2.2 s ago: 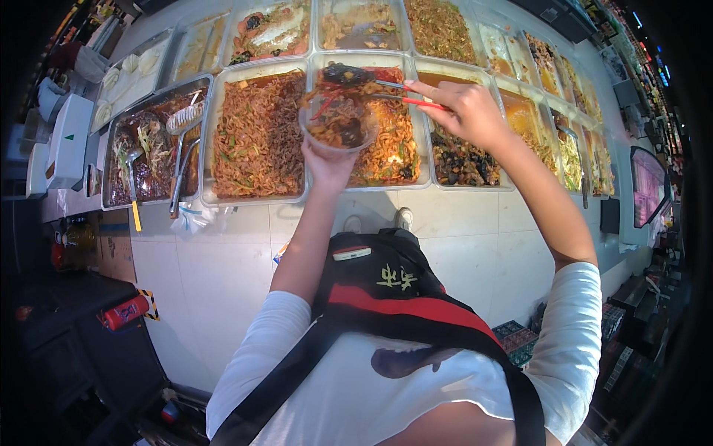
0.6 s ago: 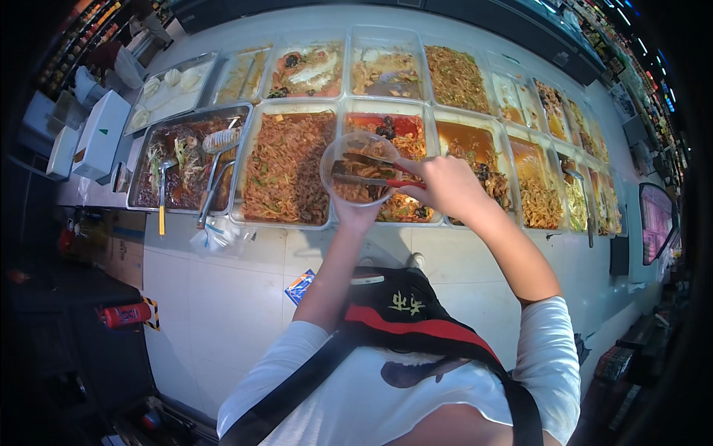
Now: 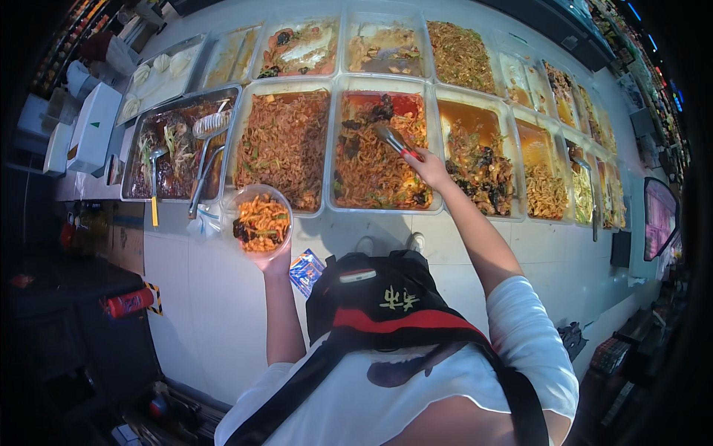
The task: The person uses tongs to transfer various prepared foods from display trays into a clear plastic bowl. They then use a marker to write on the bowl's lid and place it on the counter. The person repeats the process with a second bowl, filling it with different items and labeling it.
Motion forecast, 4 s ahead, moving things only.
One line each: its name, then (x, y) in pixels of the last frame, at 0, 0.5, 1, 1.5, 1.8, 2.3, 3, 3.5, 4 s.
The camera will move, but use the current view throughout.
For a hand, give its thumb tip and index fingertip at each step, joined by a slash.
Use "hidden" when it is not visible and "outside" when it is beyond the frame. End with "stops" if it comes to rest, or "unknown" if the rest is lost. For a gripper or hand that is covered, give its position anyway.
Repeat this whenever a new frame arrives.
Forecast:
clear plastic bowl: (258, 222) (263, 245) (267, 242) (274, 246) (278, 239) (285, 216) (352, 137) (342, 148) (321, 173)
red-handled metal tongs: (399, 145) (379, 175) (391, 189) (389, 190) (391, 188) (403, 169) (379, 158) (368, 159) (347, 168)
left hand: (238, 235)/(253, 209) (250, 247)/(261, 222) (254, 248)/(268, 219) (254, 249)/(273, 226) (257, 244)/(277, 221) (261, 227)/(280, 202) (316, 140)/(346, 119) (309, 159)/(336, 135) (319, 184)/(318, 153)
right hand: (405, 156)/(411, 153) (400, 184)/(393, 166) (416, 196)/(398, 174) (404, 197)/(389, 176) (404, 197)/(392, 177) (418, 182)/(409, 160) (402, 174)/(391, 154) (407, 162)/(401, 140) (380, 181)/(374, 145)

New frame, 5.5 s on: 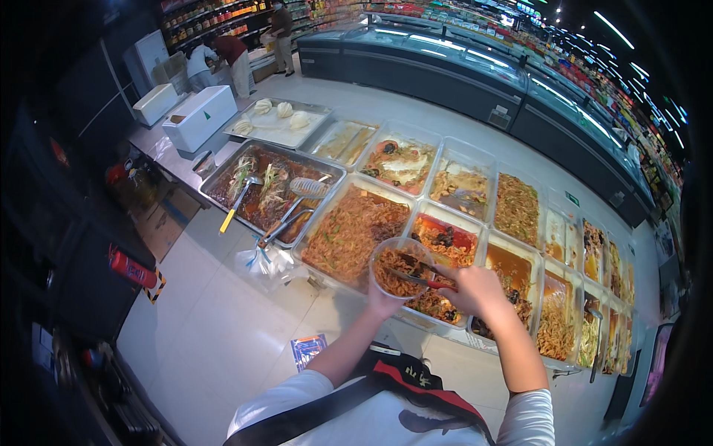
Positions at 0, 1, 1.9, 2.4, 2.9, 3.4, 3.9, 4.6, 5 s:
clear plastic bowl: (402, 269) (362, 270) (314, 306) (311, 323) (329, 317) (323, 326) (318, 335) hidden hidden
red-handled metal tongs: (421, 274) (446, 268) (471, 255) (431, 246) (433, 285) (436, 284) (423, 295) stops
left hand: (418, 286)/(398, 250) (351, 271)/(365, 255) (306, 303)/(322, 290) (308, 319)/(316, 305) (321, 314)/(331, 301) unknown
right hand: (443, 293)/(442, 268) (463, 291)/(466, 274) (474, 268)/(482, 267) (439, 259)/(443, 247) (447, 296)/(443, 279) (445, 297)/(448, 289) (438, 306)/(431, 287) (436, 304)/(430, 290) (442, 303)/(436, 288)

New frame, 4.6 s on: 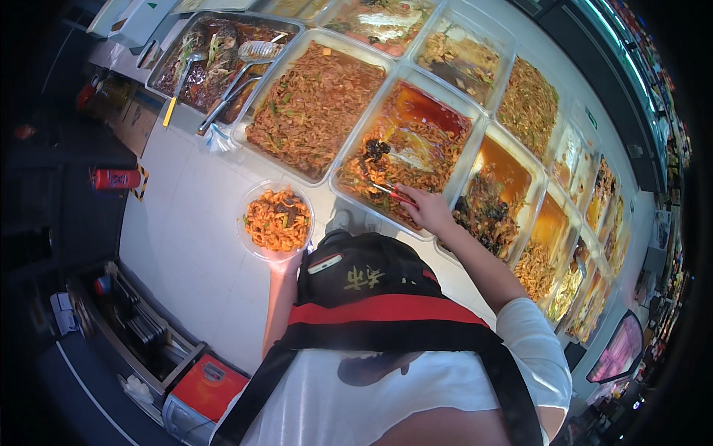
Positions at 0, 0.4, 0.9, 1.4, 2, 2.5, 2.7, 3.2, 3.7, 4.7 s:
clear plastic bowl: hidden hidden (282, 193) (323, 154) (360, 136) (350, 136) (346, 138) (353, 154) (352, 161) (271, 193)
red-handled metal tongs: (387, 188) (390, 189) (400, 185) (419, 152) (391, 156) (382, 136) (386, 132) (383, 167) (390, 177) (385, 202)
right hand: (403, 204)/(399, 186) (410, 205)/(406, 184) (416, 202)/(414, 183) (446, 181)/(440, 153) (419, 178)/(419, 152) (411, 161)/(406, 135) (413, 165)/(404, 130) (409, 195)/(402, 160) (417, 208)/(410, 169) (393, 219)/(397, 190)

